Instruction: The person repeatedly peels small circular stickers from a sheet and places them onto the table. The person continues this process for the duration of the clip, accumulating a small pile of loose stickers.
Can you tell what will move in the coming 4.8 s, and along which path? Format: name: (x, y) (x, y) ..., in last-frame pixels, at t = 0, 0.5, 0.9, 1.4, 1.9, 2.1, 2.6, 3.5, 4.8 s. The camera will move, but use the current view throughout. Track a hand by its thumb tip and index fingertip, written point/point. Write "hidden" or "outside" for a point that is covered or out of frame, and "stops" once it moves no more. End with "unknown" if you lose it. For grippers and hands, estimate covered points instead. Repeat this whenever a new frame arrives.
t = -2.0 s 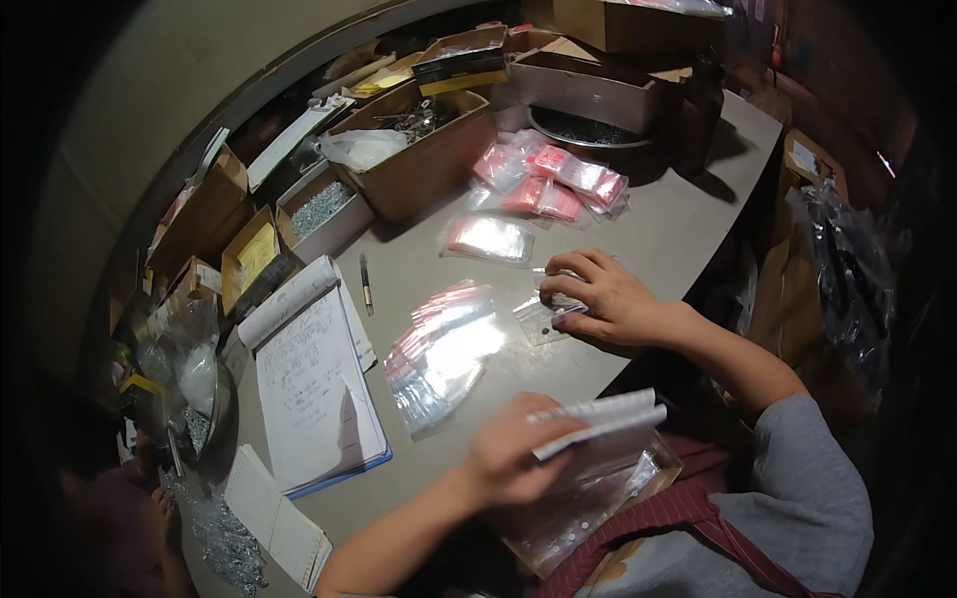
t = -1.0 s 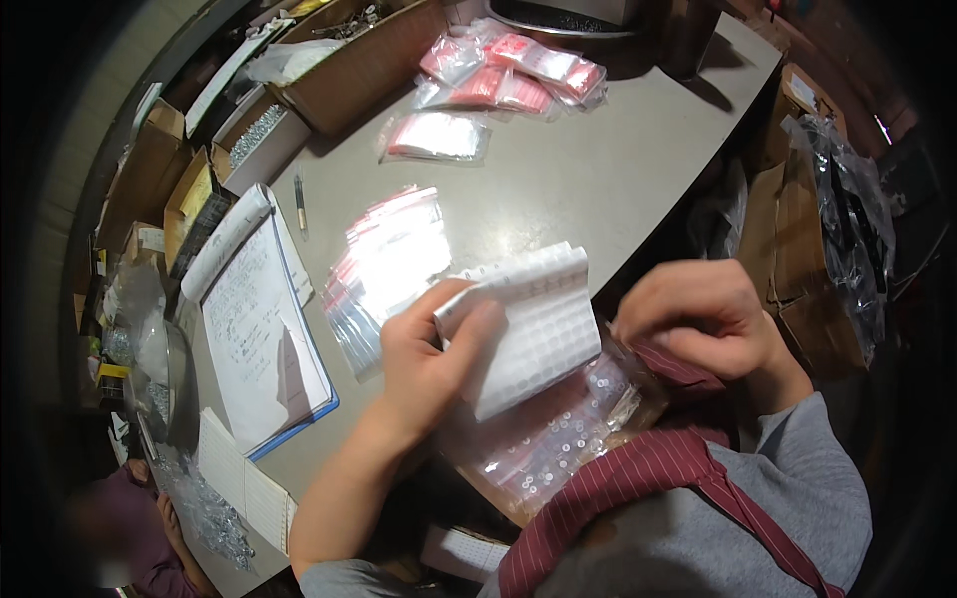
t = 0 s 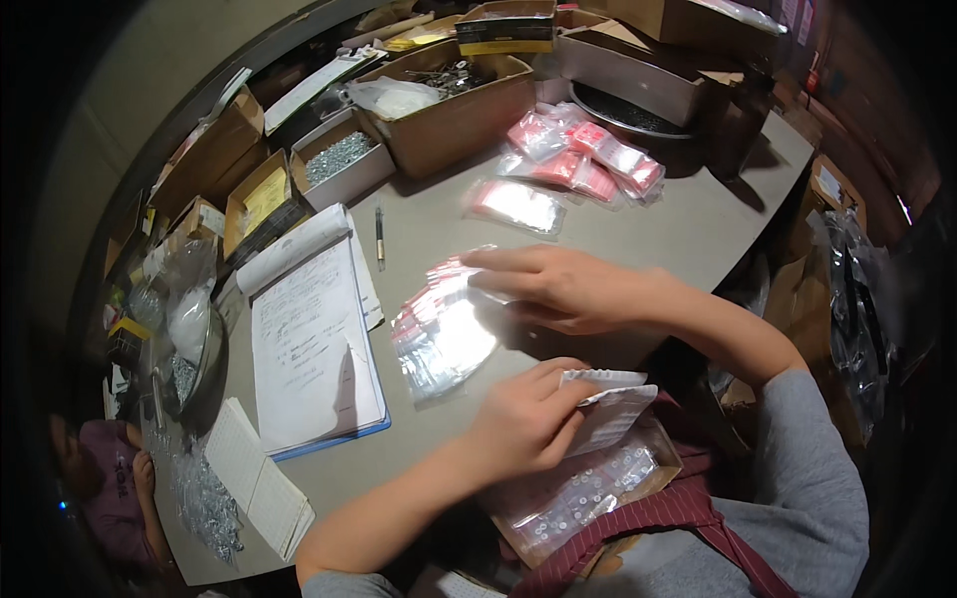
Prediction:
fanned stack of clear zip bags: (446, 324) (456, 319) stops
small clear zip bag: hidden (537, 271) (581, 272) (586, 268) (586, 268) (586, 268) (586, 268) (558, 276) (595, 249)
left hand: (580, 410)/(593, 387) (578, 386)/(577, 367) (573, 372)/(562, 373) (571, 377)/(571, 371) (577, 398)/(586, 377) (579, 402)/(586, 384) (563, 364)/(574, 370) (582, 377)/(578, 372) (584, 375)/(578, 372)
right hand: (514, 318)/(474, 281) (583, 329)/(547, 262) (612, 319)/(589, 271) (611, 361)/(594, 331) (598, 362)/(594, 338) (594, 368)/(590, 348) (623, 350)/(593, 344) (562, 273)/(560, 262) (576, 330)/(576, 313)

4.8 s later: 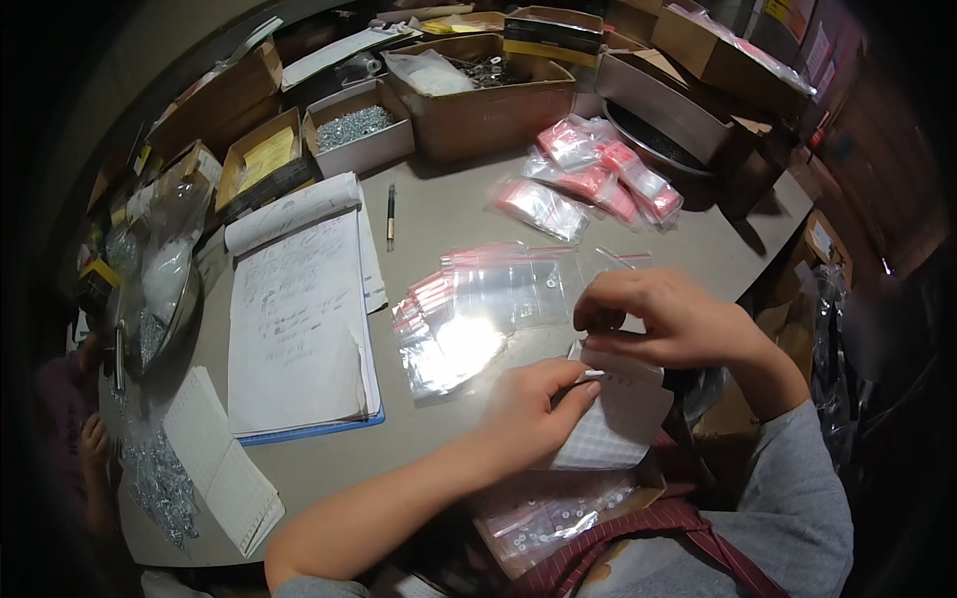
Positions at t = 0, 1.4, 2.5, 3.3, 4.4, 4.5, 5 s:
small clear zip bag: (550, 284) (550, 284) (547, 280) (584, 284) hidden hidden hidden
right hand: (596, 342)/(596, 325) (605, 346)/(595, 326) (555, 287)/(559, 281) (592, 287)/(595, 255) (596, 273)/(581, 256) (586, 276)/(573, 261) (583, 256)/(589, 236)

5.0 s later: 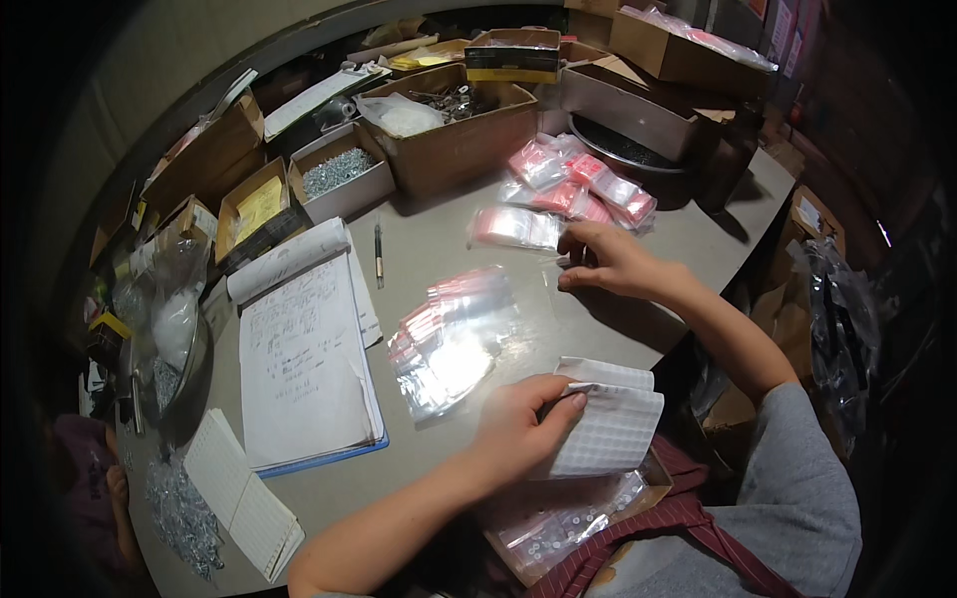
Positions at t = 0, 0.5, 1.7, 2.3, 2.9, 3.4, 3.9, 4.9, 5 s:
white sheet of round stickers: (604, 423) (593, 423) (593, 420) (598, 418) (582, 408) (597, 418) (596, 422) (575, 440) (604, 430)
small clear zip bag: (596, 274) (596, 274) (643, 287) (642, 289) (647, 285) (642, 288) hidden hidden hidden
left hand: (581, 403)/(581, 393) (572, 395)/(572, 397) (561, 392)/(547, 421) (559, 387)/(561, 412) (529, 369)/(528, 398) (561, 394)/(568, 393) (545, 380)/(557, 381) (550, 376)/(544, 417) (552, 378)/(548, 415)
right hand: (562, 272)/(566, 251) (621, 391)/(603, 370) (664, 303)/(665, 296) (668, 308)/(676, 295) (630, 361)/(629, 347) (650, 289)/(656, 276) (639, 432)/(625, 417) (600, 400)/(587, 388) (618, 373)/(603, 353)

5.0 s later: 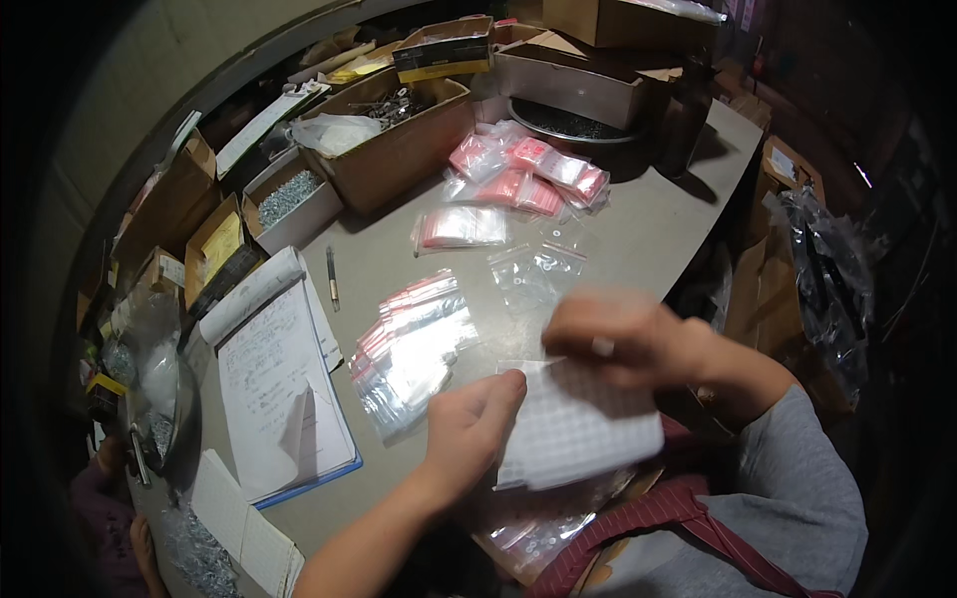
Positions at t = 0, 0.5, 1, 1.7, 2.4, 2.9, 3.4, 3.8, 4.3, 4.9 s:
white sheet of round stickers: (576, 425) (581, 410) (587, 416) (581, 417) (578, 424) (580, 420) (580, 417) (578, 419) (530, 376) (394, 321)
small clear zip bag: (556, 272) (557, 271) (582, 271) (574, 308) (574, 308) (574, 308) (574, 308) (574, 308) hidden hidden
left hand: (512, 378)/(515, 414) (525, 382)/(525, 415) (532, 385)/(534, 404) (535, 391)/(531, 396) (531, 389)/(530, 394) (529, 385)/(528, 395) (534, 385)/(533, 390) (536, 389)/(533, 390) (441, 348)/(469, 360) (377, 355)/(392, 320)
right hand: (580, 364)/(558, 347) (570, 282)/(575, 264) (581, 300)/(588, 282) (578, 220)/(569, 203) (569, 373)/(540, 344) (550, 366)/(540, 350) (550, 278)/(551, 270) (544, 294)/(562, 270) (599, 274)/(588, 253) (567, 443)/(539, 424)

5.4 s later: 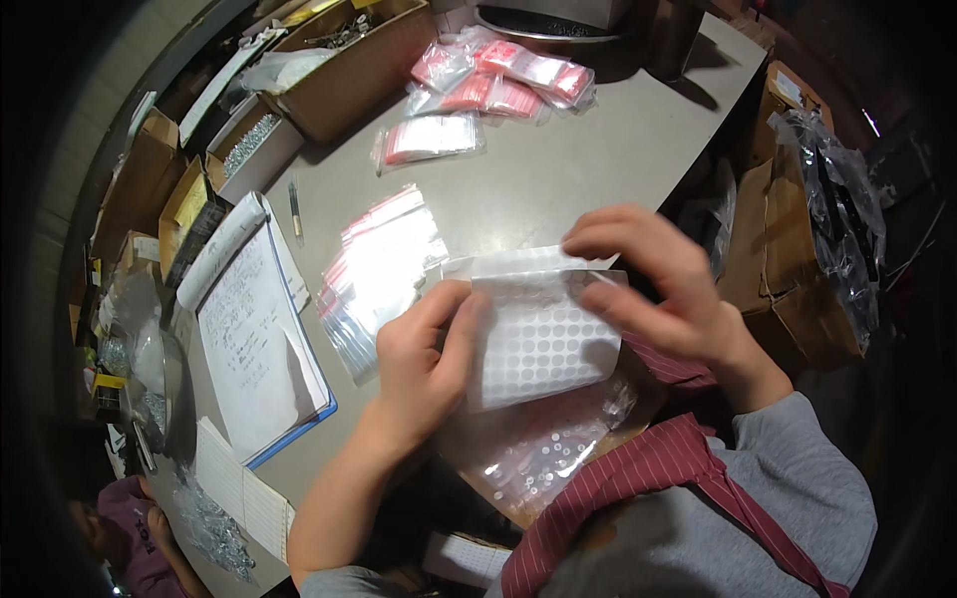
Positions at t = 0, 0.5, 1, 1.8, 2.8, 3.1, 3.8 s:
white sheet of round stickers: (538, 329) (530, 339) (537, 294) (539, 299) (542, 350) (533, 337) (538, 328)
left hand: (477, 304)/(479, 304) (500, 303)/(490, 322) (498, 283)/(490, 265) (503, 289)/(484, 278) (512, 323)/(516, 316) (497, 319)/(503, 312) (494, 335)/(504, 317)
right hand: (594, 288)/(582, 252) (566, 291)/(560, 271) (645, 347)/(630, 309) (642, 345)/(601, 333) (562, 315)/(544, 303) (570, 305)/(560, 293) (602, 246)/(594, 220)

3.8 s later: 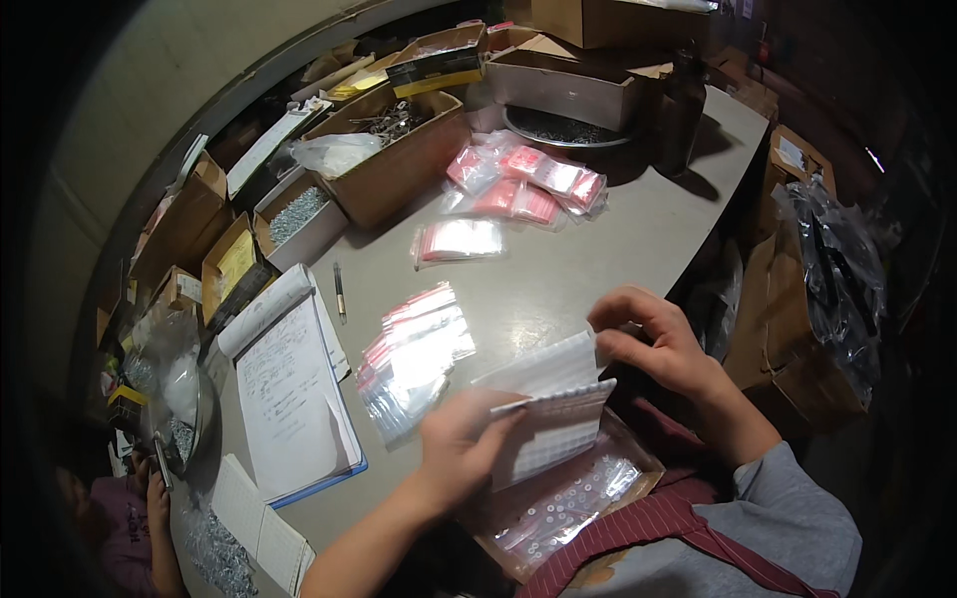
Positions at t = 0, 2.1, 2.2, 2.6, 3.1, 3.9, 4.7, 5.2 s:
white sheet of round stickers: (546, 411) (567, 409) (566, 419) (555, 425) (546, 436) (550, 438) (541, 430) (539, 427)
left hand: (509, 415)/(518, 401) (555, 387)/(548, 372) (555, 393)/(548, 379) (536, 421)/(539, 403) (524, 429)/(529, 409) (520, 431)/(531, 415) (510, 428)/(526, 401) (519, 408)/(525, 393)

